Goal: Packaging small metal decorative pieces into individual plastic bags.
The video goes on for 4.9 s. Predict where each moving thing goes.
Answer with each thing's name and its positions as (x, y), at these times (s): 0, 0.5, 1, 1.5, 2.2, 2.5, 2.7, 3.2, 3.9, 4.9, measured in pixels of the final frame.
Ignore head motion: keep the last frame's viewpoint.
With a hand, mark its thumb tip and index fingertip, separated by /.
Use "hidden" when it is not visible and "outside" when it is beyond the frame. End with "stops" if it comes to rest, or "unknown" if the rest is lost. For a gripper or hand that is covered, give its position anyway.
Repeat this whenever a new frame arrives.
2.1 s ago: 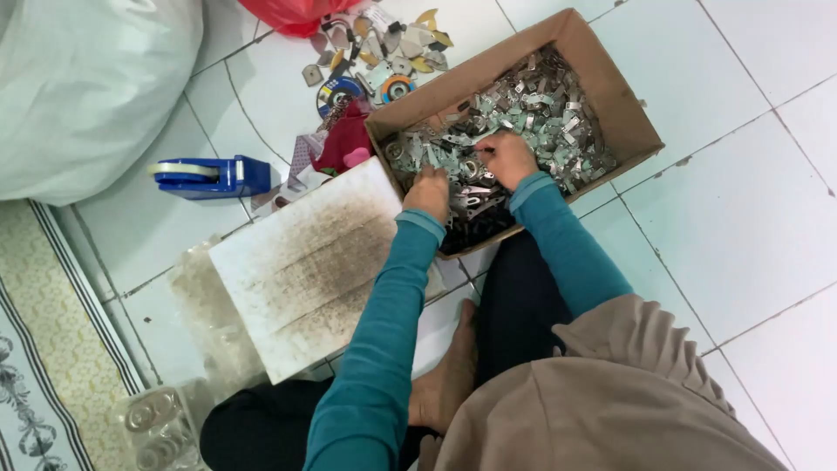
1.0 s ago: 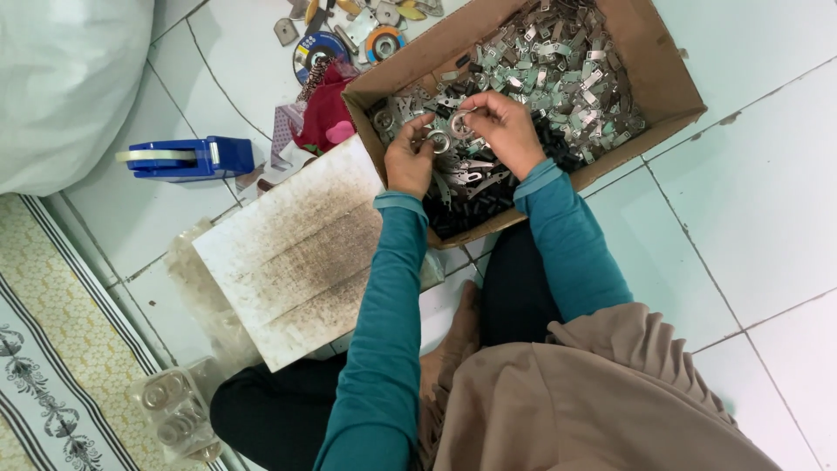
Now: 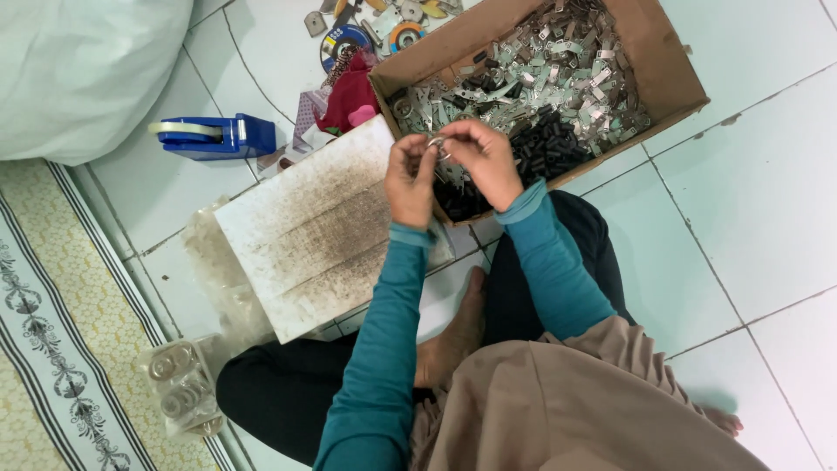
round silver metal ornament: (438, 145) (297, 239) (306, 231) stops
round silver metal ornament: hidden hidden hidden hidden (454, 114) (379, 195) (325, 250) (316, 248) stops
left hand: (434, 145)/(423, 133) (303, 233)/(292, 228) (338, 181)/(335, 169) (451, 152)/(453, 124) (443, 117)/(449, 106) (371, 198)/(359, 181) (318, 255)/(308, 246) (314, 251)/(301, 244) (432, 128)/(418, 106) (434, 112)/(435, 95)
right hand: (445, 141)/(441, 128) (305, 220)/(301, 215) (352, 162)/(338, 155) (469, 136)/(464, 115) (461, 108)/(458, 108) (388, 188)/(380, 178) (330, 244)/(322, 236) (320, 243)/(316, 234) (444, 113)/(435, 102) (440, 107)/(437, 96)

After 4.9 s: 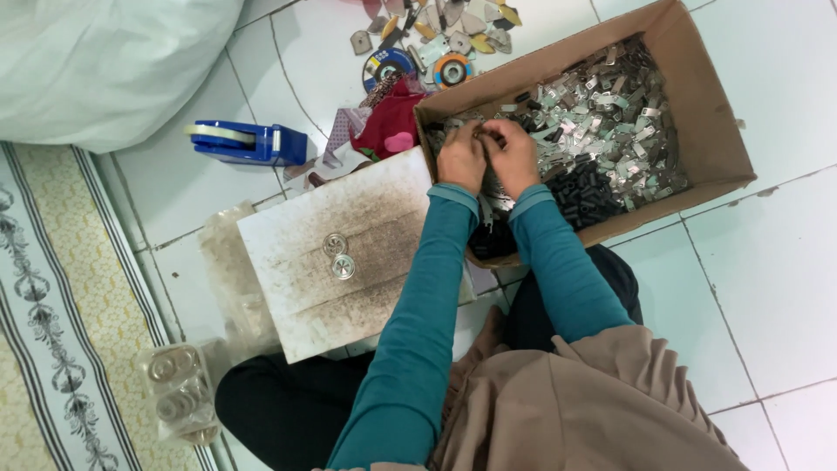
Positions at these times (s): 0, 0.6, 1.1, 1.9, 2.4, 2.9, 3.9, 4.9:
round silver metal ornament: (480, 133) (330, 228) (317, 239) (326, 238) stops
round silver metal ornament: hidden hidden hidden hidden hidden (517, 114) (505, 157) (344, 287)
left hand: (474, 139)/(478, 122) (329, 235)/(320, 226) (321, 236)/(309, 227) (500, 171)/(502, 158) (498, 163)/(499, 133) (496, 163)/(499, 141) (508, 167)/(503, 156) (345, 294)/(332, 283)
right hand: (483, 137)/(482, 126) (331, 229)/(327, 219) (317, 230)/(324, 223) (543, 120)/(548, 113) (541, 111)/(545, 107) (519, 126)/(525, 98) (513, 154)/(509, 145) (343, 288)/(340, 272)

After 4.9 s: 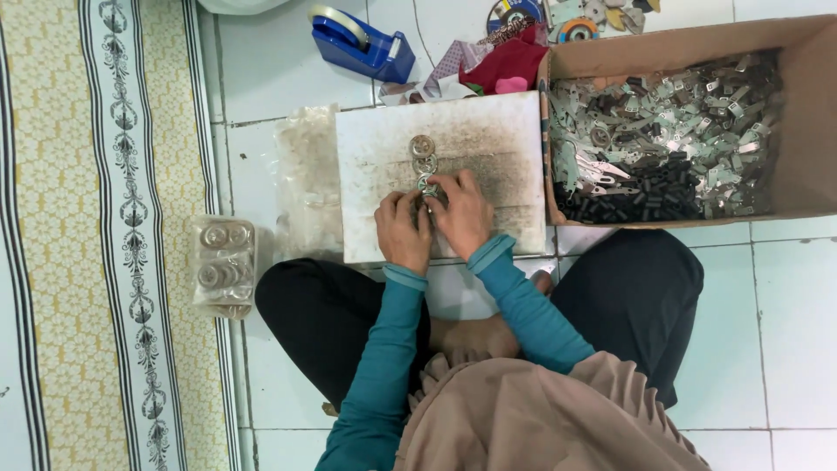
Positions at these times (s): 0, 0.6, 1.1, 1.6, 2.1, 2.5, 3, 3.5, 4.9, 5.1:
round silver metal ornament: hidden hidden (589, 144) (572, 109) (418, 132) (418, 135) (409, 142) stops
left hand: (423, 209)/(416, 193) (598, 144)/(617, 121) (574, 156)/(585, 134) (567, 115)/(579, 88) (412, 136)/(408, 122) (415, 134)/(416, 117) (588, 135)/(607, 120) (545, 155)/(549, 150) (598, 109)/(600, 101) (599, 102)/(595, 96)
right hand: (428, 200)/(430, 183) (621, 121)/(622, 108) (603, 147)/(602, 136) (584, 100)/(590, 86) (416, 128)/(418, 118) (426, 120)/(425, 110) (649, 116)/(649, 106) (574, 158)/(570, 154) (565, 164)/(567, 158) (602, 136)/(604, 134)

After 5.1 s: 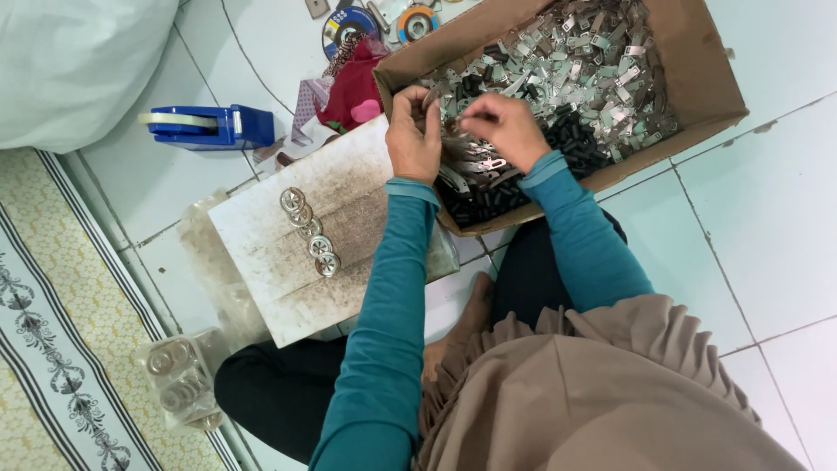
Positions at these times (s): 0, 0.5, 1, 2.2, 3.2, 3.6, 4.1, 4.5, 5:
round coppery metal ornament: (489, 107) (489, 108) (483, 121) (313, 180) (310, 191) stops
round silver metal ornament: hidden hidden hidden hidden hidden (476, 128) (445, 130) (332, 207) (320, 202)
left hand: (434, 103)/(428, 97) (439, 108)/(433, 85) (464, 127)/(469, 104) (309, 188)/(304, 174) (472, 143)/(473, 112) (455, 144)/(451, 128) (434, 142)/(426, 134) (320, 222)/(303, 225) (313, 216)/(292, 215)
right hand: (464, 125)/(465, 122) (497, 112)/(494, 89) (492, 119)/(487, 95) (319, 173)/(310, 164) (487, 113)/(481, 103) (472, 135)/(474, 125) (442, 132)/(448, 118) (324, 210)/(321, 197) (319, 201)/(315, 195)

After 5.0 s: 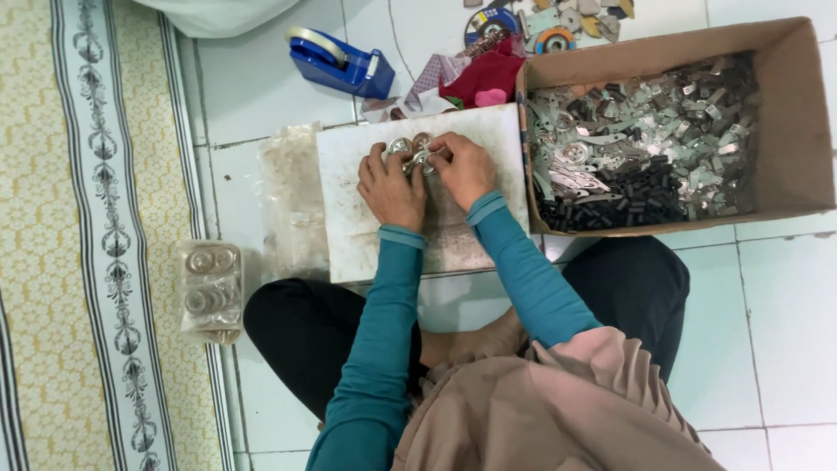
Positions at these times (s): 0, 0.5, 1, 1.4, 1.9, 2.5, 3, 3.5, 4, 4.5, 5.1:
round silver metal ornament: hidden hidden (588, 141) (583, 137) (469, 179) (426, 187) stops
round silver metal ornament: hidden hidden hidden hidden hidden hidden hidden hidden (569, 143) (587, 124) (592, 120)
left hand: (419, 168)/(405, 160) (575, 155)/(590, 134) (559, 143)/(565, 136) (580, 135)/(580, 116) (467, 187)/(458, 170) (422, 199)/(411, 187) (552, 145)/(570, 131) (534, 150)/(533, 161) (550, 142)/(561, 128) (575, 128)/(585, 115) (582, 127)/(591, 111)
right hand: (432, 157)/(432, 150) (599, 131)/(603, 124) (588, 143)/(588, 137) (600, 141)/(601, 121) (477, 173)/(476, 160) (428, 181)/(424, 172) (574, 129)/(575, 119) (553, 167)/(557, 160) (569, 148)/(571, 141) (591, 129)/(595, 122) (602, 123)/(607, 114)

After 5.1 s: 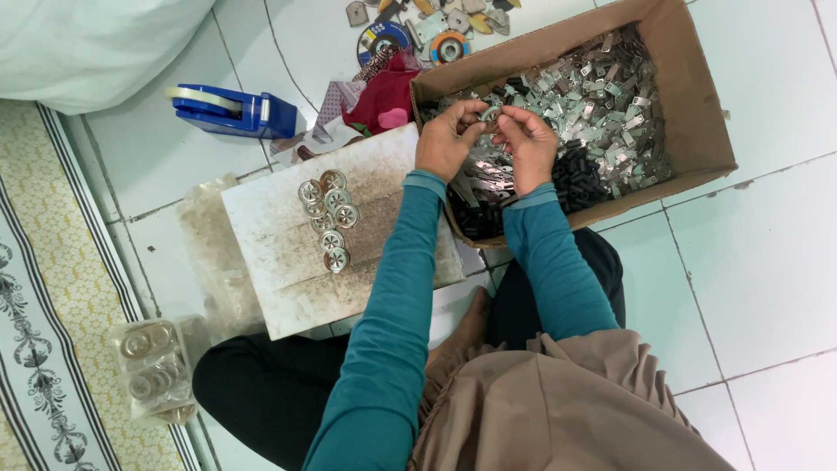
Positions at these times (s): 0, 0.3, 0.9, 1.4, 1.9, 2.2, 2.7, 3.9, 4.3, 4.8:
round silver metal ornament: (490, 115) (492, 116) (494, 115) (387, 206) (349, 233) stops
round silver metal ornament: hidden hidden hidden (469, 128) (469, 128) (469, 128) hidden (459, 184) (360, 272) (358, 270)
left hand: (481, 126)/(486, 108) (481, 126)/(485, 109) (483, 121)/(481, 108) (373, 223)/(360, 212) (339, 258)/(328, 251) (351, 250)/(341, 237) (484, 143)/(491, 115) (449, 196)/(451, 181) (353, 280)/(348, 270) (351, 273)/(346, 265)
right hand: (501, 117)/(504, 106) (499, 117)/(503, 108) (507, 116)/(508, 113) (396, 200)/(393, 191) (348, 224)/(350, 217) (351, 221)/(355, 212) (505, 127)/(508, 116) (468, 184)/(469, 173) (365, 268)/(361, 259) (361, 261)/(362, 256)

